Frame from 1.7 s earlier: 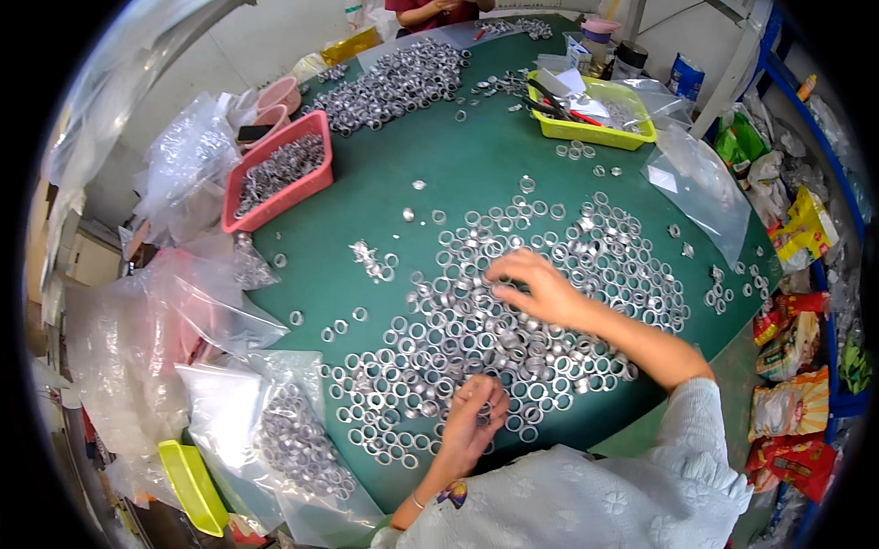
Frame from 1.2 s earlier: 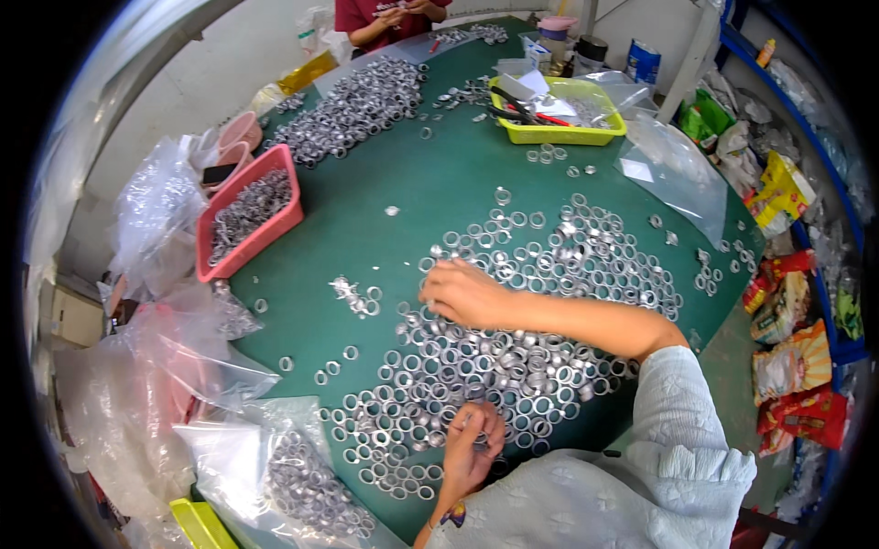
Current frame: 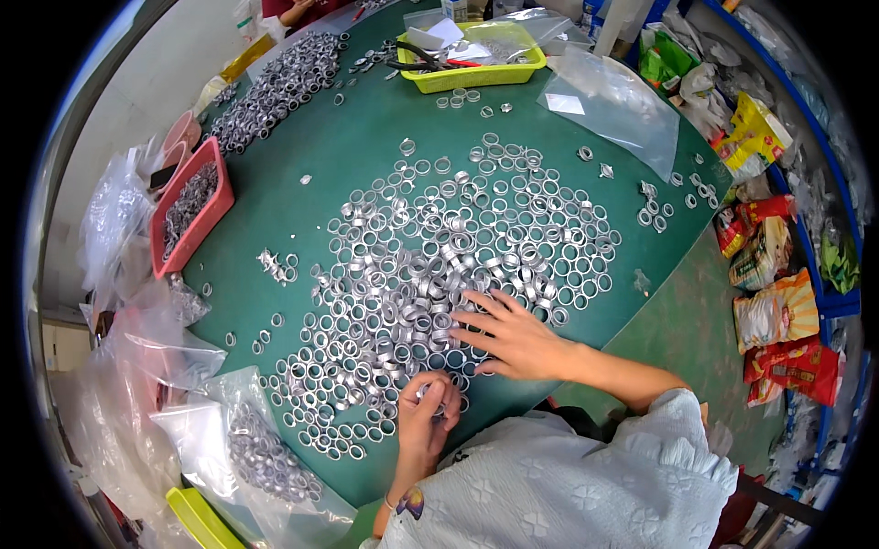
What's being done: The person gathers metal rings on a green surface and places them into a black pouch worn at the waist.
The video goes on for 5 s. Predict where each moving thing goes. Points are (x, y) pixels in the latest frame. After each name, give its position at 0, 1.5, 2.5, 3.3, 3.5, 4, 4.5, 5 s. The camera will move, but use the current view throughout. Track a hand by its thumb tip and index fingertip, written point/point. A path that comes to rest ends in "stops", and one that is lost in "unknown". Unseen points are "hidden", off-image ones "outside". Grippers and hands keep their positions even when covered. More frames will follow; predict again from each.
handful of silver metal rings: (427, 394) (476, 389) (470, 412) (471, 413) (469, 415) (463, 405) (462, 416) (463, 415)
silver metal ring: hidden hidden hidden hidden (435, 281) (461, 372) hidden hidden
left hand: (436, 383)/(444, 384) (470, 360)/(483, 339) (475, 393)/(486, 384) (478, 394)/(487, 387) (476, 394)/(487, 388) (444, 379)/(465, 358) (455, 396)/(469, 388) (461, 394)/(470, 389)
right hand: (479, 365)/(459, 326) (491, 354)/(499, 344) (486, 264)/(482, 254) (449, 282)/(448, 266) (445, 286)/(440, 275) (466, 358)/(453, 350) (478, 299)/(469, 284) (491, 245)/(479, 226)

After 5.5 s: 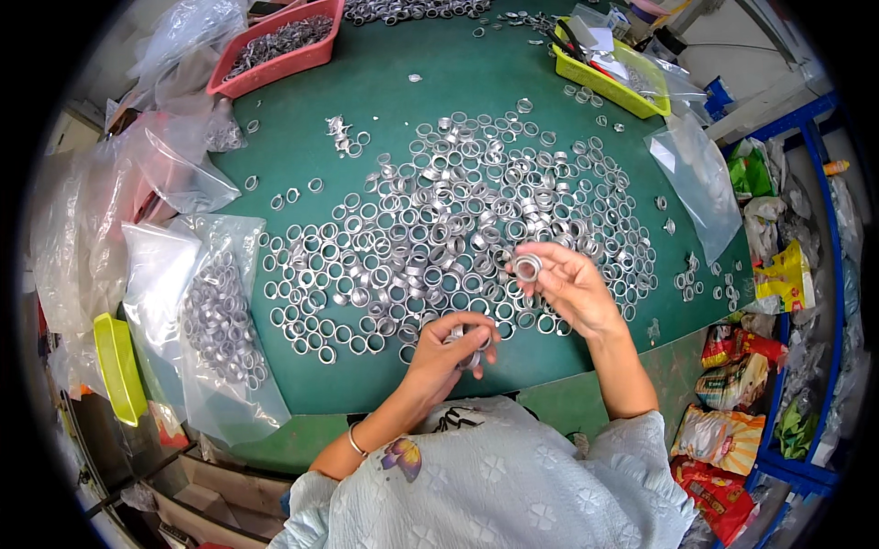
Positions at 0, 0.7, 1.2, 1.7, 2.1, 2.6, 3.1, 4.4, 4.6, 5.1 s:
handful of silver metal rings: (467, 350) (466, 357) (465, 357) (455, 360) (417, 340) (419, 343) (414, 323) (445, 341) (445, 345) (470, 362)
thick silver metal ring: (527, 266) (489, 317) (492, 329) (498, 334) (556, 292) (682, 162) (687, 158) (602, 252) (624, 204) (623, 183)
left hand: (484, 332)/(491, 328) (479, 323)/(499, 323) (475, 324)/(496, 330) (485, 350)/(490, 337) (446, 333)/(456, 325) (442, 332)/(451, 332) (436, 313)/(442, 310) (463, 333)/(472, 328) (464, 334)/(473, 332) (480, 341)/(492, 344)
right hand: (537, 274)/(518, 249) (502, 331)/(491, 303) (503, 336)/(490, 315) (493, 355)/(489, 318) (553, 309)/(564, 277) (682, 166)/(693, 158) (646, 171)/(657, 164) (611, 248)/(592, 242) (622, 211)/(621, 201) (623, 186)/(625, 177)

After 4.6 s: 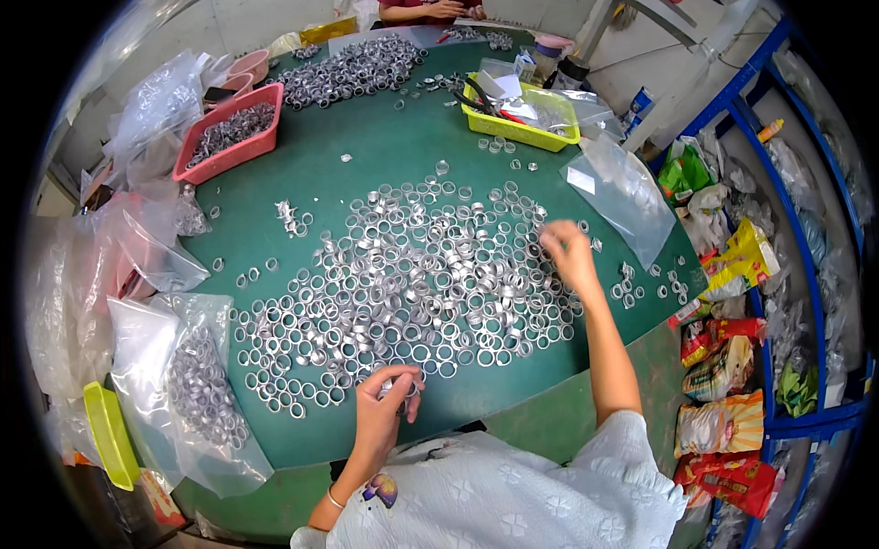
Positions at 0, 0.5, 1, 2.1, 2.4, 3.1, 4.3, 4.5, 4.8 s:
handful of silver metal rings: (394, 387) (418, 399) (427, 398) (429, 417) (431, 416) (414, 398) (419, 405) (408, 394) (416, 400)
thick silver metal ring: (544, 236) (546, 217) hidden hidden hidden hidden hidden hidden hidden
silver metal ring: hidden hidden (469, 343) (447, 403) (447, 402) hidden hidden hidden hidden
silver metal ring: hidden hidden hidden hidden hidden hidden (407, 291) (409, 356) (426, 380)
left hand: (409, 376)/(417, 373) (423, 379)/(434, 381) (425, 372)/(441, 367) (423, 396)/(442, 401) (428, 393)/(447, 396) (398, 365)/(426, 373) (411, 384)/(433, 367) (394, 372)/(415, 350) (403, 380)/(431, 360)
right hand: (543, 242)/(541, 233) (546, 220)/(546, 211) (476, 345)/(478, 349) (417, 296)/(417, 284) (406, 295)/(407, 284) (417, 357)/(414, 345) (413, 301)/(417, 294) (420, 357)/(416, 348) (394, 322)/(381, 301)

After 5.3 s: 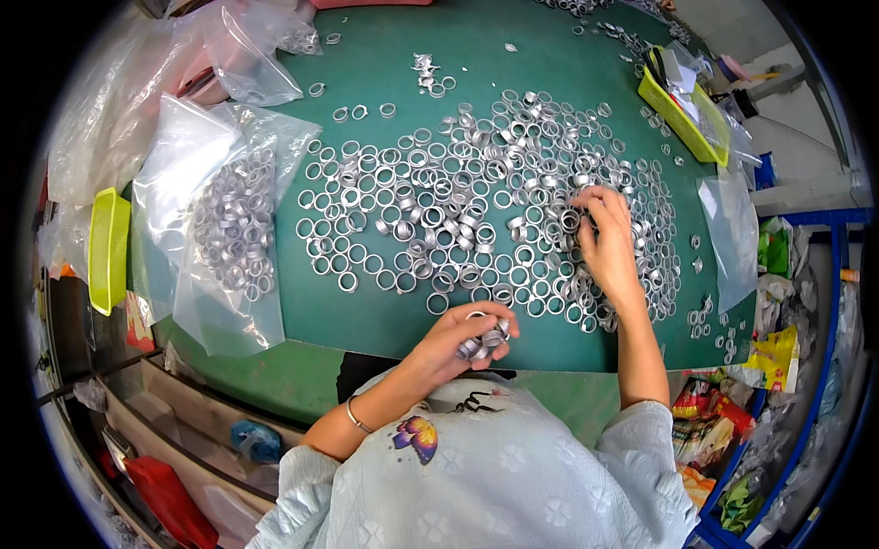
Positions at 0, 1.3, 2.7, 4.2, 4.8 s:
handful of silver metal rings: (482, 339) (448, 384) (451, 360) (473, 362) (475, 364)
silver metal ring: hidden hidden hidden (561, 321) (534, 304)
left hand: (491, 319)/(508, 318) (450, 349)/(467, 372) (459, 347)/(480, 334) (476, 329)/(487, 342) (478, 337)/(487, 343)
right hand: (584, 227)/(575, 211) (469, 312)/(502, 269) (516, 345)/(528, 318) (557, 339)/(563, 332) (528, 326)/(536, 318)

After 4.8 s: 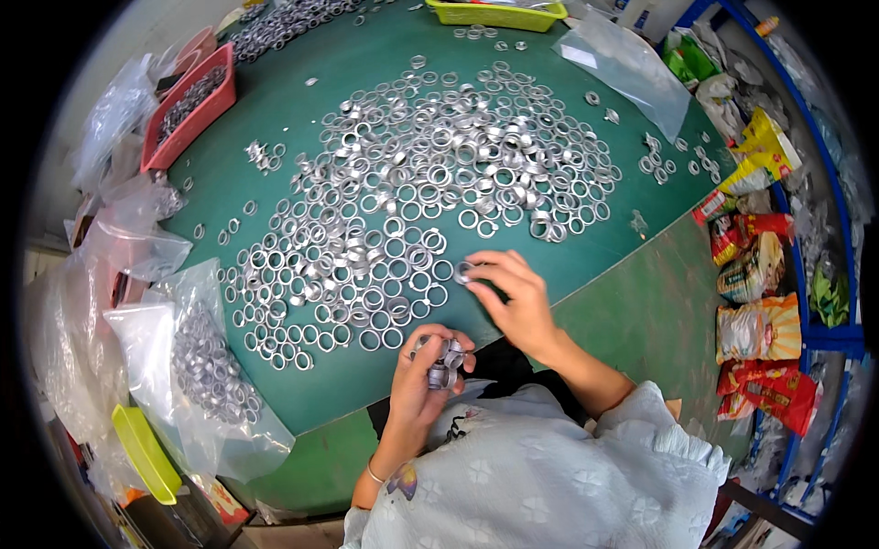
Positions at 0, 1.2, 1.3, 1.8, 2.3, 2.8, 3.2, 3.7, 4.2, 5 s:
handful of silver metal rings: (445, 362) (443, 364) (444, 363) (439, 366) (438, 364) (421, 354) (416, 351) (413, 350) (413, 367) (366, 435)
silver metal ring: hidden hidden hidden hidden hidden hidden (475, 159) (466, 198) hidden hidden
left hand: (428, 338)/(445, 336) (416, 328)/(444, 334) (416, 328)/(445, 334) (412, 333)/(439, 337) (423, 340)/(435, 337) (422, 339)/(427, 330) (413, 343)/(421, 329) (406, 343)/(417, 329) (401, 361)/(415, 349) (371, 433)/(379, 425)
right hand: (474, 295)/(473, 283) (546, 223)/(549, 205) (562, 217)/(566, 199) (500, 158)/(517, 111) (408, 261)/(413, 210) (498, 149)/(503, 134) (477, 168)/(477, 161) (473, 215)/(464, 187) (575, 379)/(583, 363) (576, 393)/(580, 386)

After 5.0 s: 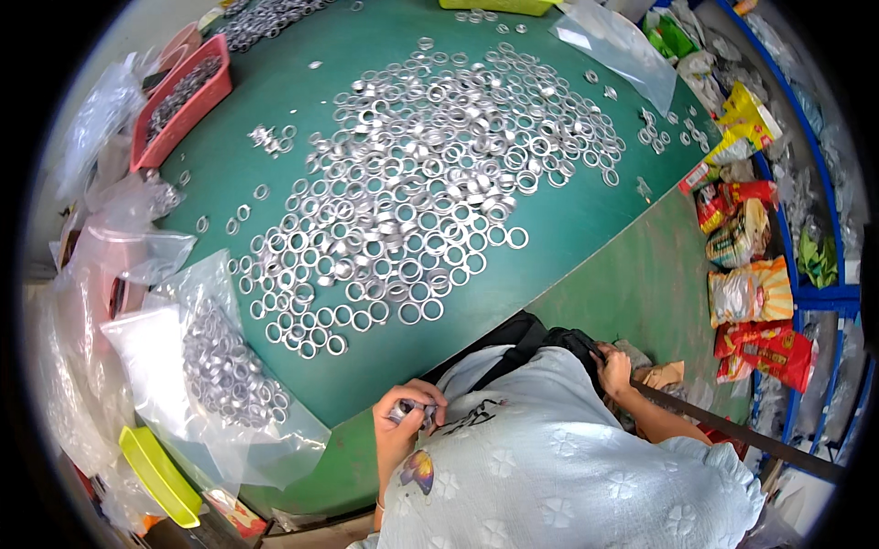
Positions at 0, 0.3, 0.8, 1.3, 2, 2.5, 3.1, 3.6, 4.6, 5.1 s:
handful of silver metal rings: (413, 413) (400, 434) (401, 433) (453, 390) (436, 370) (427, 377) (427, 373) (434, 372) (427, 376) (426, 385)
silver metal ring: hidden hidden hidden hidden hidden hidden (428, 280) (440, 326) hidden hidden
left hand: (419, 410)/(425, 401) (415, 430)/(419, 423) (419, 428)/(422, 425) (461, 374)/(471, 374) (433, 349)/(431, 326) (407, 355)/(427, 333) (402, 355)/(419, 327) (417, 355)/(428, 324) (404, 363)/(411, 339) (402, 370)/(411, 350)
right hand: (592, 355)/(595, 349) (598, 342)/(599, 335) (587, 320)/(582, 310) (530, 298)/(523, 287) (460, 298)/(449, 300) (430, 294)/(424, 280) (441, 269)/(428, 277) (456, 329)/(431, 303) (429, 276)/(414, 252) (422, 300)/(401, 278)

